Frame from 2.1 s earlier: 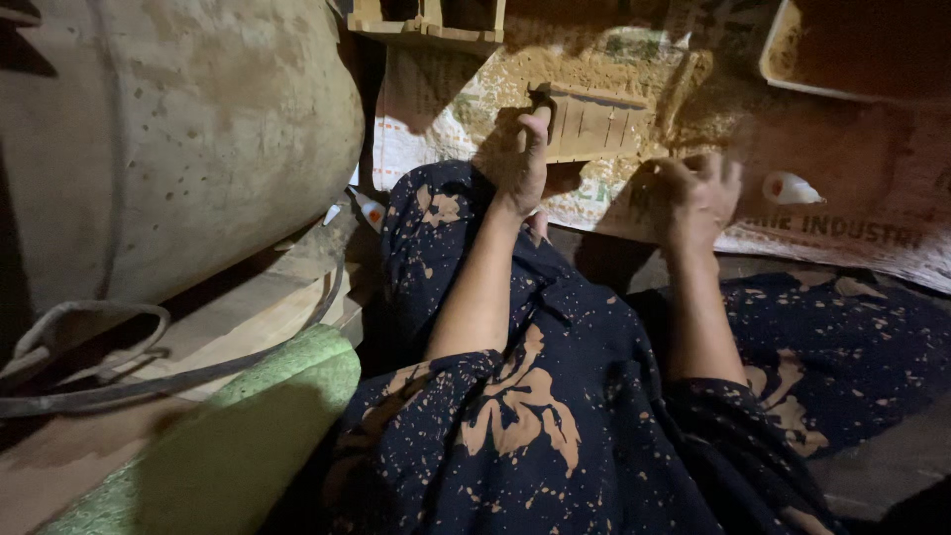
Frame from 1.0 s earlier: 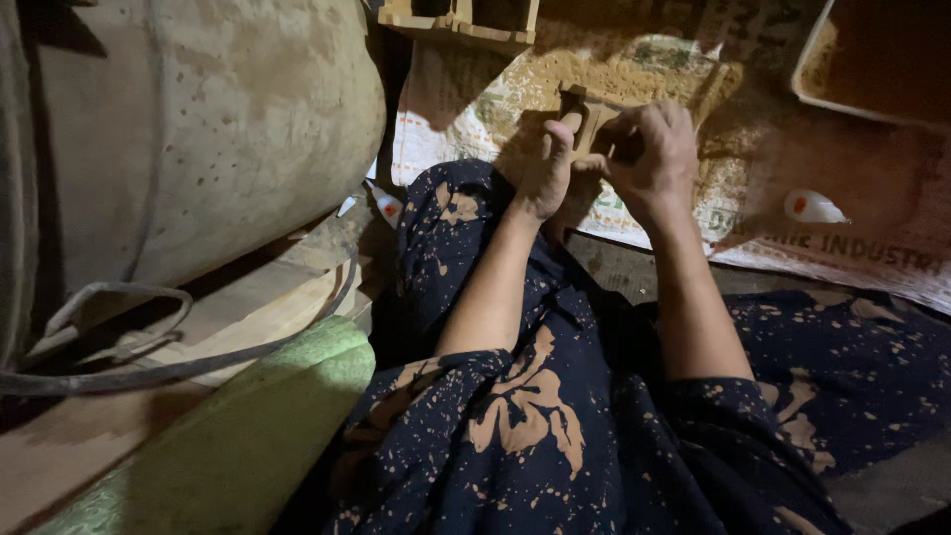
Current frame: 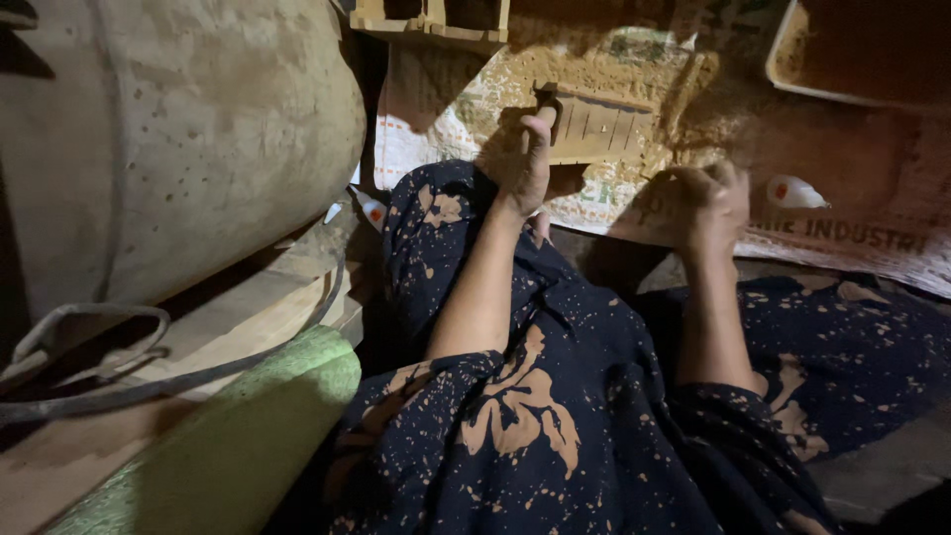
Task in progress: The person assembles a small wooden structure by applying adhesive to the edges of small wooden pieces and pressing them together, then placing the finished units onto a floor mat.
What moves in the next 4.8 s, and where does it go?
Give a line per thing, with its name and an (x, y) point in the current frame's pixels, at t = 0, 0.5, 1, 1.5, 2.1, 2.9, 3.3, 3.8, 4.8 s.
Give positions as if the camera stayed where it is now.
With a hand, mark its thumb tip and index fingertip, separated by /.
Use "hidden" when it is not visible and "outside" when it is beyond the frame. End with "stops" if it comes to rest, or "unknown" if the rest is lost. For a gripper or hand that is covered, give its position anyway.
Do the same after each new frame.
small white glue bottle: (795, 192) (795, 192) (795, 192) (795, 192) (795, 192) (795, 192) (795, 192) (795, 192) (613, 195)
right hand: (673, 189)/(673, 176) (655, 161)/(665, 176) (583, 141)/(590, 139) (637, 126)/(655, 124) (692, 194)/(690, 186) (565, 152)/(589, 144) (567, 133)/(592, 131) (721, 192)/(753, 201) (609, 200)/(629, 188)

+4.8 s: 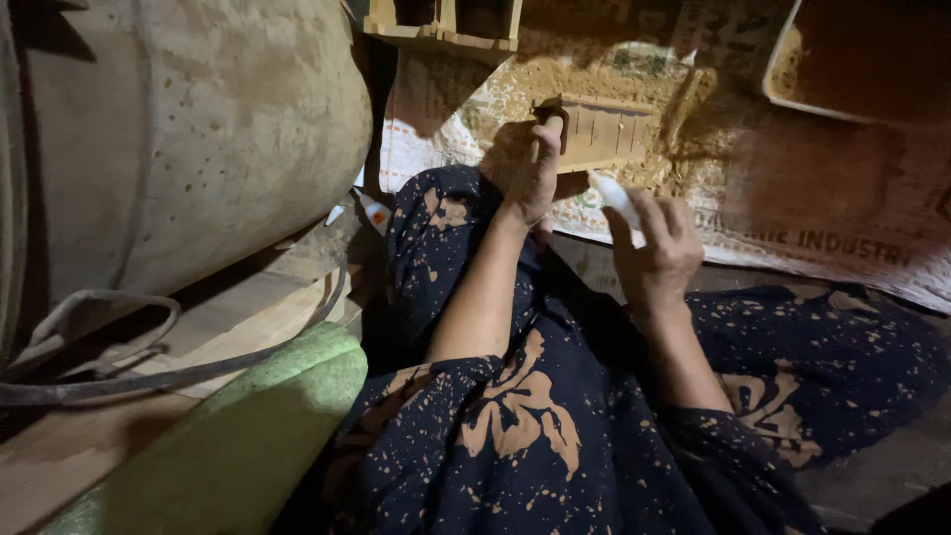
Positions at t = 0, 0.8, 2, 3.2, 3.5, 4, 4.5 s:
small white glue bottle: (617, 202) (581, 204) (593, 204) (629, 196) (639, 194) (660, 193) (818, 192)
left hand: (546, 122)/(566, 114) (545, 120)/(570, 98) (541, 121)/(564, 108) (543, 125)/(562, 112) (547, 120)/(569, 103) (548, 127)/(566, 114) (569, 163)/(582, 139)
right hand: (611, 208)/(631, 197) (586, 205)/(587, 198) (602, 206)/(596, 197) (638, 198)/(635, 196) (647, 198)/(646, 191) (663, 195)/(663, 190) (803, 198)/(823, 189)

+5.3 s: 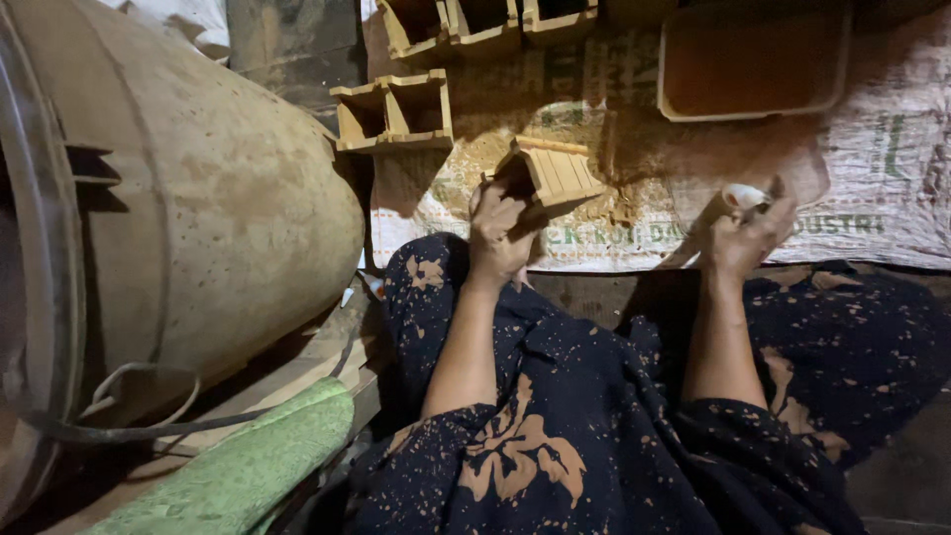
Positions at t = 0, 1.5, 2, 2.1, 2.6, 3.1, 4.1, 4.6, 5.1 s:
small slatted wooden box: (553, 174) (533, 190) (544, 187) (544, 186) (543, 185) (546, 184) (546, 186) (541, 186) (539, 177)
left hand: (541, 210)/(534, 222) (521, 189)/(518, 209) (529, 188)/(521, 204) (528, 187)/(521, 203) (530, 187)/(523, 206) (534, 190)/(525, 208) (533, 189)/(523, 205) (528, 186)/(522, 204) (511, 178)/(517, 200)
right hand: (742, 225)/(773, 180) (604, 195)/(599, 180) (594, 204)/(600, 196) (580, 210)/(587, 201) (575, 204)/(585, 193) (573, 207)/(589, 193) (573, 231)/(587, 193) (551, 232)/(548, 213) (658, 162)/(647, 157)

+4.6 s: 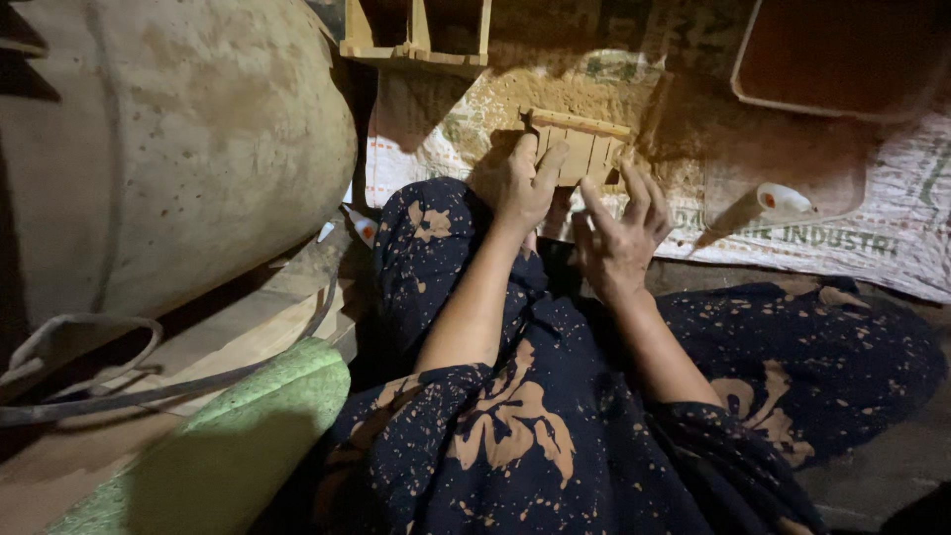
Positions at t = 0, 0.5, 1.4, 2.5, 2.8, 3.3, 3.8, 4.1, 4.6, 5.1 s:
left hand: (563, 146)/(548, 165) (550, 135)/(548, 162) (532, 127)/(555, 138) (529, 134)/(546, 138) (523, 144)/(529, 147) (528, 127)/(533, 153) (547, 129)/(547, 147) (543, 136)/(549, 147) (534, 135)/(559, 133) (517, 141)/(544, 124)
right hand: (578, 203)/(581, 183) (708, 146)/(700, 137) (607, 161)/(616, 169) (579, 172)/(588, 173) (772, 81)/(786, 73) (710, 115)/(669, 137) (540, 186)/(547, 166) (537, 193)/(537, 168) (553, 184)/(552, 174) (545, 167)/(594, 106)

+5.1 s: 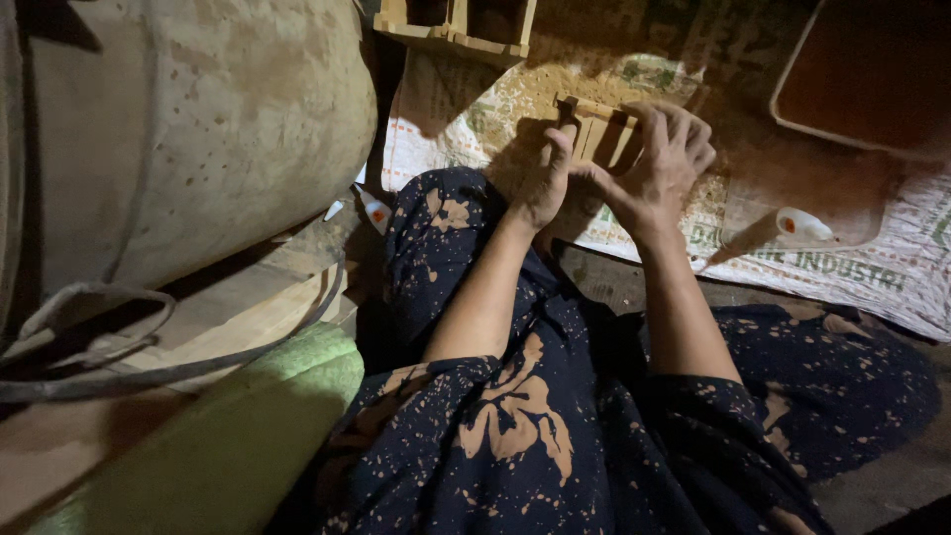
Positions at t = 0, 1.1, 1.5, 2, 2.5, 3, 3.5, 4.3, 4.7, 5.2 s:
left hand: (551, 138)/(573, 122) (566, 132)/(588, 140) (577, 134)/(600, 128) (555, 129)/(588, 119) (556, 134)/(577, 129) (555, 133)/(578, 121) (558, 129)/(584, 120) (562, 134)/(577, 130) (566, 137)/(578, 141) (559, 128)/(565, 120)
right hand: (574, 168)/(630, 110) (599, 180)/(606, 174) (580, 166)/(596, 159) (578, 165)/(593, 159) (835, 101)/(830, 102) (771, 113)/(769, 132) (593, 180)/(625, 169) (588, 162)/(622, 164) (611, 143)/(631, 146) (830, 83)/(834, 105)

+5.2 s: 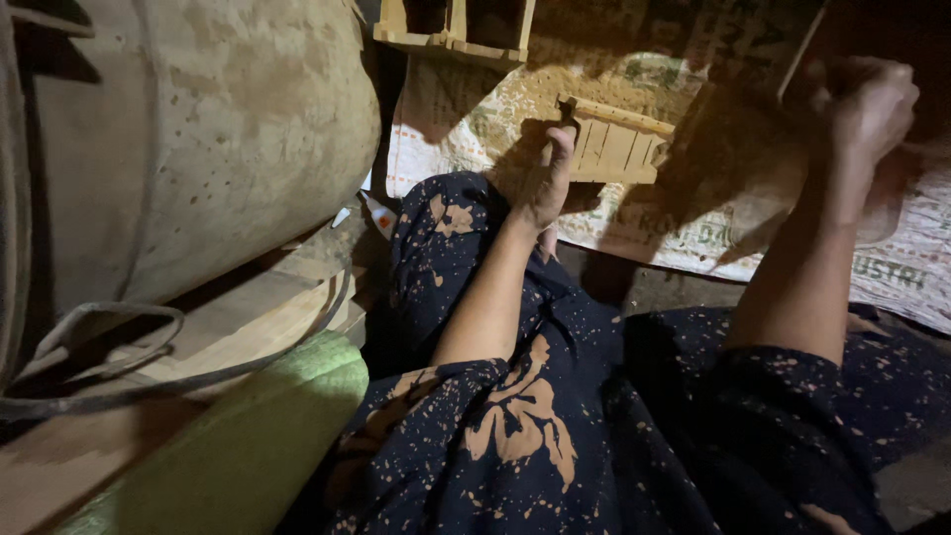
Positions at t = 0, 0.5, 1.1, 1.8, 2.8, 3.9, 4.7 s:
left hand: (562, 130)/(570, 122) (570, 131)/(572, 152) (568, 136)/(587, 134) (572, 137)/(588, 138) (565, 134)/(569, 127) (576, 146)/(585, 147) (573, 142)/(580, 144)
right hand: (842, 75)/(847, 98) (687, 167)/(696, 169) (646, 174)/(673, 165) (645, 183)/(675, 163) (847, 104)/(841, 92) (608, 200)/(596, 177) (621, 194)/(609, 175)

